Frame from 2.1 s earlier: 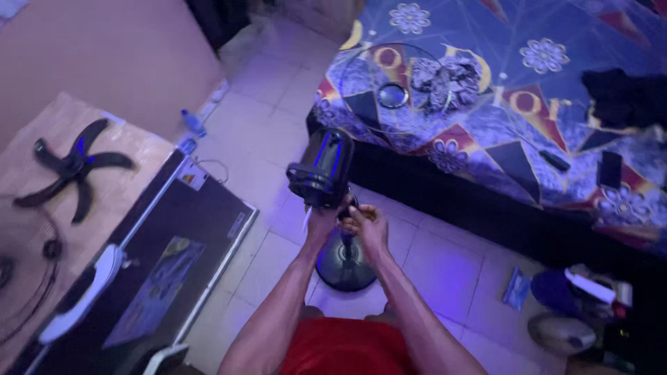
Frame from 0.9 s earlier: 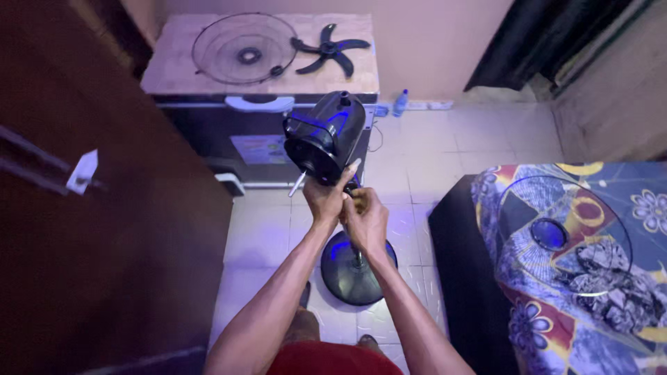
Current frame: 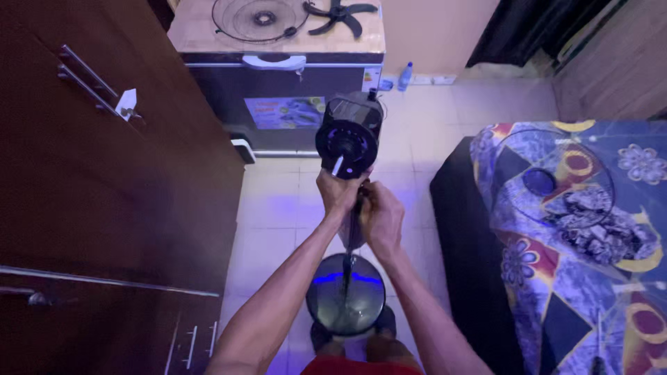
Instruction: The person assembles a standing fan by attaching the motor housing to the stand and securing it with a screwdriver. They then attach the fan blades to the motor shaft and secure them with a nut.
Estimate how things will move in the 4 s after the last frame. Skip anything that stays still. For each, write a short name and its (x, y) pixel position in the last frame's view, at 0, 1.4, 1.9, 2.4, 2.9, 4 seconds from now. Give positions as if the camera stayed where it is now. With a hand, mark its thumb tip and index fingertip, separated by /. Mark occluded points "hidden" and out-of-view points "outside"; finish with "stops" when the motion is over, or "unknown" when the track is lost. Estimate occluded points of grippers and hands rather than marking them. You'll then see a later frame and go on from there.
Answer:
black standing fan body with motor and base: (354, 214) (405, 207) (389, 203) (374, 181) (347, 150) (306, 150)
left hand: (370, 169)/(351, 162) (413, 169)/(395, 160) (396, 160)/(380, 153) (368, 142)/(355, 142) (331, 116)/(317, 120) (276, 133)/(262, 148)
right hand: (365, 195)/(368, 186) (419, 193)/(418, 190) (394, 178)/(396, 185) (378, 156)/(372, 165) (339, 128)/(335, 139) (294, 142)/(288, 144)

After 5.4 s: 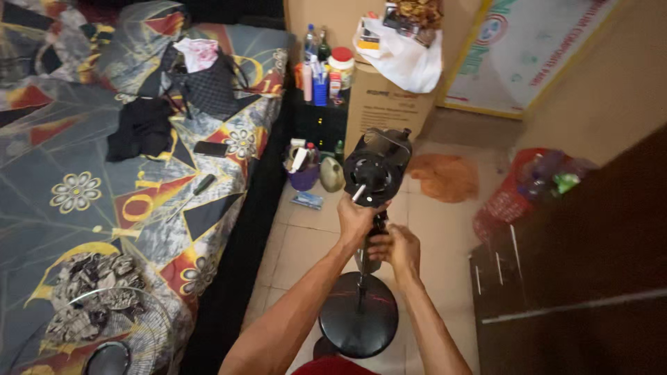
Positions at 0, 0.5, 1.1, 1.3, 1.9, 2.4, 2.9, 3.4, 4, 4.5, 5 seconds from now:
black standing fan body with motor and base: (370, 237) (361, 216) (382, 200) (378, 198) (351, 189) (314, 195) (320, 198) (331, 230) (341, 258) (337, 278) (326, 282)
left hand: (387, 201)/(376, 191) (375, 180)/(362, 173) (373, 165)/(358, 165) (371, 163)/(356, 164) (343, 157)/(325, 162) (308, 165)/(286, 166) (301, 170)/(281, 182) (296, 217)/(289, 237) (312, 236)/(299, 258) (302, 260)/(285, 286) (290, 285)/(282, 316)
right hand: (388, 226)/(381, 228) (370, 201)/(367, 200) (383, 180)/(380, 186) (376, 181)/(373, 181) (350, 173)/(344, 174) (317, 186)/(316, 173) (309, 187)/(306, 188) (320, 219)/(313, 219) (320, 242)/(320, 244) (316, 271)/(310, 269) (314, 275)/(303, 278)

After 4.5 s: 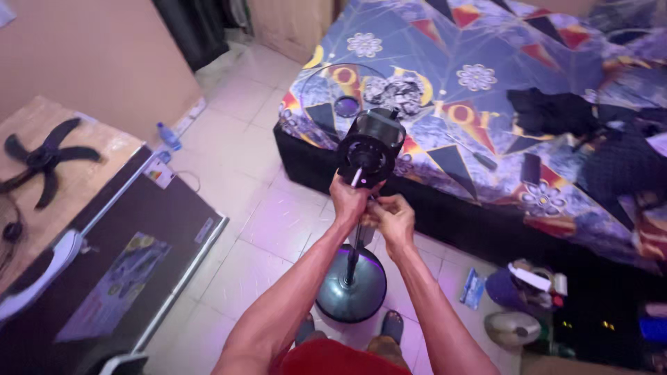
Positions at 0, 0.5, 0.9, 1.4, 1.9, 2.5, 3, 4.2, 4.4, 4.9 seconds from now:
black standing fan body with motor and base: (363, 219) (362, 211) (345, 202) (309, 178) (273, 135) (219, 88) (182, 46) outside outside outside
left hand: (383, 180)/(363, 164) (364, 172)/(342, 164) (338, 166)/(313, 157) (303, 140)/(281, 138) (262, 101)/(238, 102) (204, 55)/(184, 56) (175, 12)/(158, 10) outside outside outside
right hand: (372, 200)/(377, 199) (371, 201)/(369, 193) (344, 184)/(346, 178) (309, 159)/(310, 162) (271, 115)/(270, 123) (214, 71)/(218, 70) (186, 30)/(187, 39) outside outside outside

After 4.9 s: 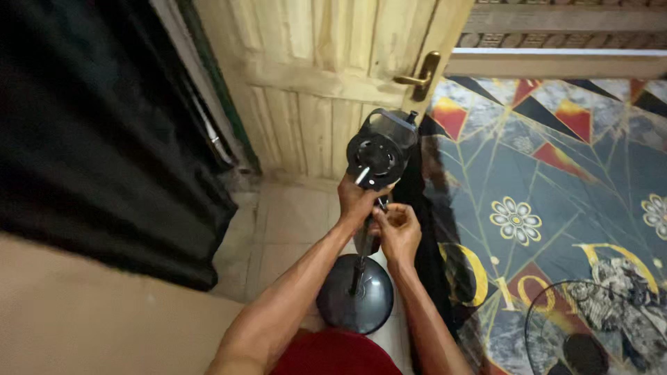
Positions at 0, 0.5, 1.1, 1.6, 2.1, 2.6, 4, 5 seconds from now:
black standing fan body with motor and base: (368, 224) (396, 187) (422, 220) (422, 243) (395, 248) (383, 250) (380, 250) (375, 250)
left hand: (392, 182)/(375, 166) (425, 170)/(421, 155) (452, 225)/(453, 216) (445, 257)/(455, 257) (419, 272)/(432, 271) (408, 278)/(431, 278) (399, 279)/(425, 279) (393, 275)/(418, 274)
right hand: (380, 205)/(386, 208) (417, 186)/(409, 189) (432, 222)/(437, 227) (426, 263)/(422, 271) (407, 272)/(403, 276) (385, 267)/(388, 276) (385, 277)/(388, 271) (378, 271)/(377, 274)

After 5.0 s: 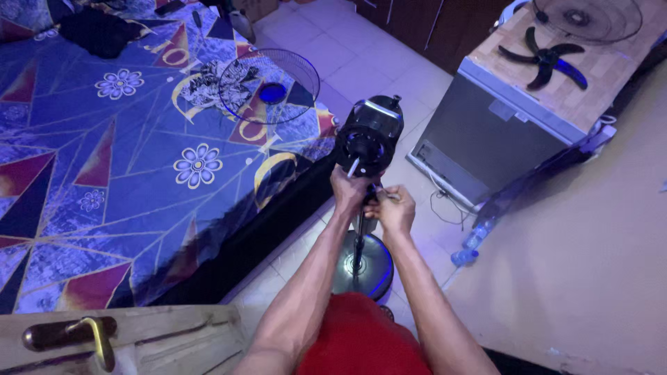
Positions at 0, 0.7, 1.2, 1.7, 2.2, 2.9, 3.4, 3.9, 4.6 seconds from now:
black standing fan body with motor and base: (365, 206) (360, 213) (361, 211) (377, 195) (417, 139) (421, 40) outside outside outside
small silver bolt: (389, 196) (374, 200) (373, 198) hidden hidden (432, 35) outside outside hidden
left hand: (381, 171)/(360, 160) (369, 177)/(348, 172) (372, 180)/(351, 175) (393, 166)/(375, 156) (434, 104)/(418, 99) (438, 3)/outside outside outside outside
right hand: (379, 190)/(377, 193) (371, 197)/(374, 197) (381, 200)/(380, 200) (394, 183)/(385, 190) (429, 123)/(420, 136) (443, 33)/(435, 42) outside outside outside

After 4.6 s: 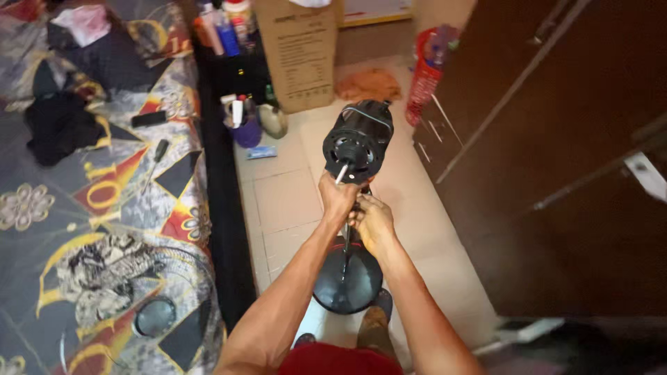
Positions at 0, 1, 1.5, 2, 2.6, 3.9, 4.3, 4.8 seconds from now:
black standing fan body with motor and base: (351, 208) (300, 158) (317, 162) (327, 175) (328, 177) (303, 177) (312, 175) (316, 163)
small silver bolt: hidden (305, 89) (290, 112) (297, 127) (302, 135) (285, 166) (289, 161) (303, 148)
left hand: (370, 176)/(351, 161) (300, 147)/(290, 147) (305, 161)/(297, 170) (316, 163)/(300, 172) (307, 154)/(298, 172) (295, 179)/(297, 188) (310, 184)/(305, 195) (308, 186)/(303, 195)
right hand: (359, 194)/(353, 198) (299, 104)/(300, 100) (298, 129)/(298, 124) (304, 145)/(298, 136) (313, 147)/(301, 145) (305, 166)/(286, 183) (308, 163)/(291, 180) (314, 155)/(305, 159)

